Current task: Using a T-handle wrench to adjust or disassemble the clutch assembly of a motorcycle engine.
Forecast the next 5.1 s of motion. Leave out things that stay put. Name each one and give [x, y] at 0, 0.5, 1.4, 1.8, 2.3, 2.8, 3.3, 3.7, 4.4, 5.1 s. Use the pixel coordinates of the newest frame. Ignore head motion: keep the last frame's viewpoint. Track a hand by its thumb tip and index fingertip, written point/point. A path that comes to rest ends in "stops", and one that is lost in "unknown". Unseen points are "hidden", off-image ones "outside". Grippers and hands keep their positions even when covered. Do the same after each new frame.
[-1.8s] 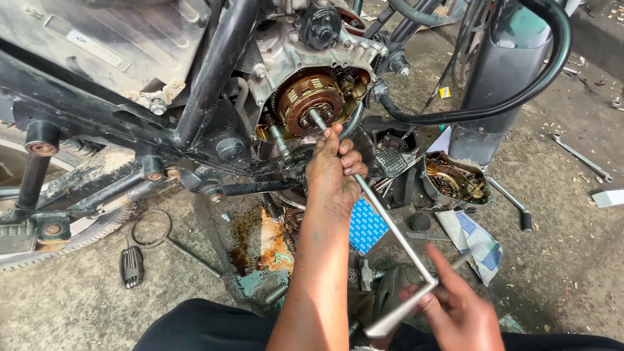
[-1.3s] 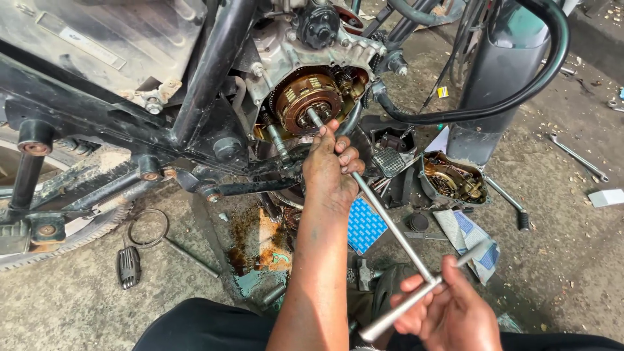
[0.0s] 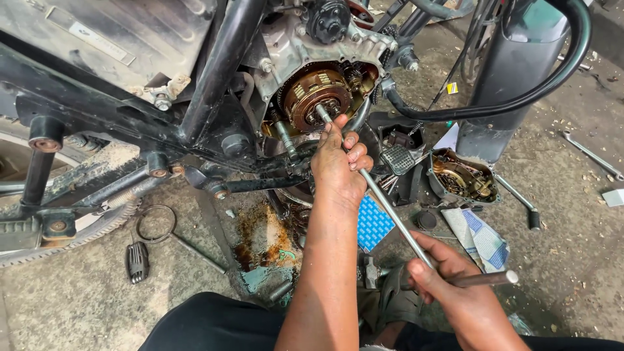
steel T-handle socket wrench: [393, 214] [393, 211] [397, 206] [401, 208] [404, 205] [399, 205] [395, 209] [394, 200] [397, 210] [399, 212]
left hand: [328, 124]/[345, 118] [338, 132]/[357, 119] [343, 129]/[365, 131] [348, 129]/[362, 127] [349, 126]/[360, 123] [340, 126]/[353, 120] [340, 126]/[354, 119] [347, 124]/[344, 113] [351, 122]/[342, 111] [357, 130]/[345, 123]
right hand: [431, 261]/[413, 237] [411, 271]/[419, 234] [522, 275]/[514, 309] [527, 290]/[492, 304] [472, 267]/[426, 278] [443, 291]/[461, 253] [455, 289]/[437, 240] [427, 258]/[412, 247] [415, 266]/[428, 237] [417, 265]/[414, 248]

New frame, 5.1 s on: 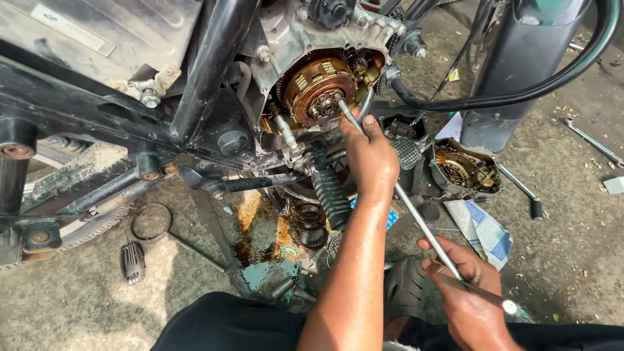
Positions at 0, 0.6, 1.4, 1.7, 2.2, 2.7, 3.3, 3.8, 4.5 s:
steel T-handle socket wrench: [410, 207] [402, 203] [399, 209] [409, 207] [433, 203] [425, 209] [423, 210] [419, 212] [423, 189]
left hand: [366, 119]/[353, 112] [367, 119]/[362, 109] [354, 120]/[370, 129] [359, 121]/[375, 130] [362, 108]/[384, 106] [348, 111]/[372, 107] [349, 112]/[372, 116] [361, 109]/[381, 111] [357, 112]/[369, 103]
right hand: [428, 262]/[425, 245] [429, 256]/[438, 233] [414, 263]/[410, 247] [417, 262]/[410, 244] [447, 245]/[449, 224] [478, 240]/[440, 234] [457, 243]/[423, 253] [469, 243]/[431, 252] [449, 250]/[460, 221]

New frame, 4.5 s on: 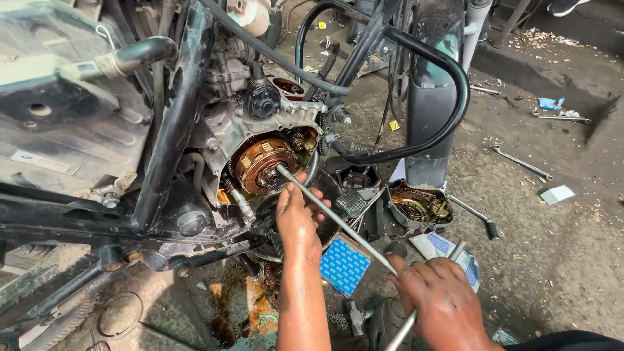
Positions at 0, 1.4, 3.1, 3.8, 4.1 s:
steel T-handle socket wrench: [358, 239] [341, 268] stops
left hand: [292, 183]/[302, 173] [273, 198]/[296, 201] [277, 205]/[288, 207] [278, 202]/[285, 204] [267, 199]/[278, 199]
right hand: [390, 289]/[392, 261] [356, 315]/[360, 292] unknown

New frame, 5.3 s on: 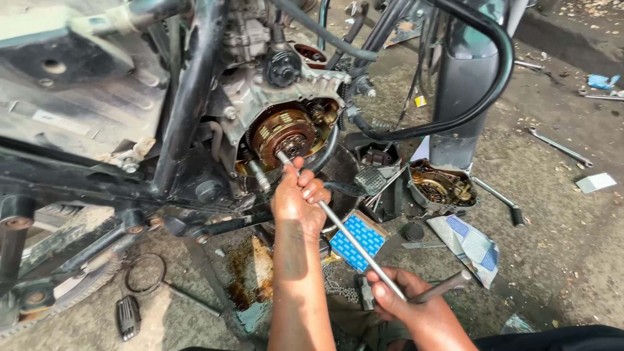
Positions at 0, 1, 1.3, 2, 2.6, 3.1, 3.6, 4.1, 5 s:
steel T-handle socket wrench: [355, 242] [352, 235] [348, 246] [349, 246] [343, 246] [339, 246] [339, 244] [365, 243] [377, 233]
left hand: [281, 166]/[297, 163] [285, 166]/[297, 156] [282, 165]/[297, 156] [286, 166]/[301, 161] [366, 319]/[351, 245] [399, 296]/[392, 274] [393, 289]/[389, 274] [439, 322]/[345, 239] [433, 302]/[361, 232]
right hand: [384, 274]/[371, 279] [384, 287]/[382, 263] [365, 290]/[368, 271] [372, 292]/[371, 262] [366, 294]/[369, 274] [370, 302]/[377, 295] [368, 299]/[375, 296] [383, 281]/[386, 263] [388, 271]/[394, 249]

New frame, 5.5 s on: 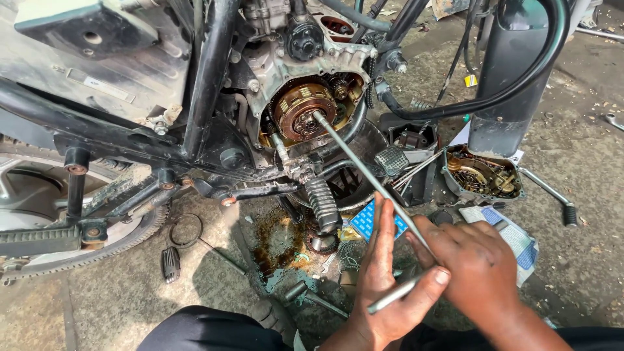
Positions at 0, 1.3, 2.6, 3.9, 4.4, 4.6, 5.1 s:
steel T-handle socket wrench: [395, 207] [389, 217] [376, 211] [379, 212] [371, 214] [373, 215] [380, 215]
left hand: [444, 278]/[380, 203] [453, 270]/[374, 206] [444, 259]/[430, 261] [427, 257]/[368, 212] [419, 252]/[362, 215] [424, 254]/[362, 215] [427, 257]/[366, 214]
right hand: [408, 247]/[415, 223] [398, 264]/[401, 240] [388, 269]/[389, 251] [396, 255]/[400, 234] [388, 272]/[389, 256] [390, 273]/[390, 245] [398, 261]/[396, 224]

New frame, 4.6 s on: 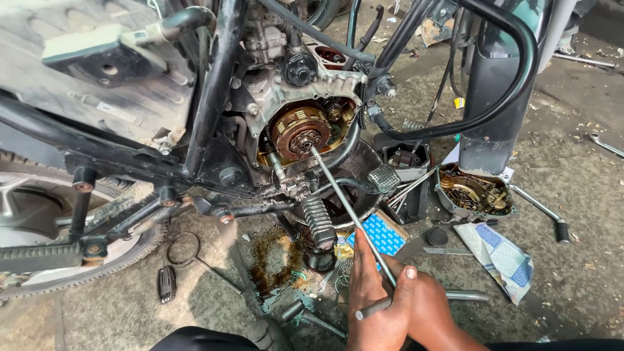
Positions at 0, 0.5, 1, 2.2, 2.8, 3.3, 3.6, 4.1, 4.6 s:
steel T-handle socket wrench: [366, 235] [371, 235] [369, 239] [370, 239] [382, 251] [352, 245] [355, 250] stops
left hand: [413, 271]/[354, 235] [415, 273]/[358, 234] [422, 281]/[352, 236] outside [341, 202]/[343, 200] [343, 215]/[358, 231] [347, 223]/[359, 232] [340, 211]/[353, 224] [341, 209]/[356, 224]
right hand: [384, 290]/[383, 263] [390, 279]/[387, 243] [411, 280]/[384, 272] [420, 269]/[402, 267] [406, 289]/[412, 275] unknown

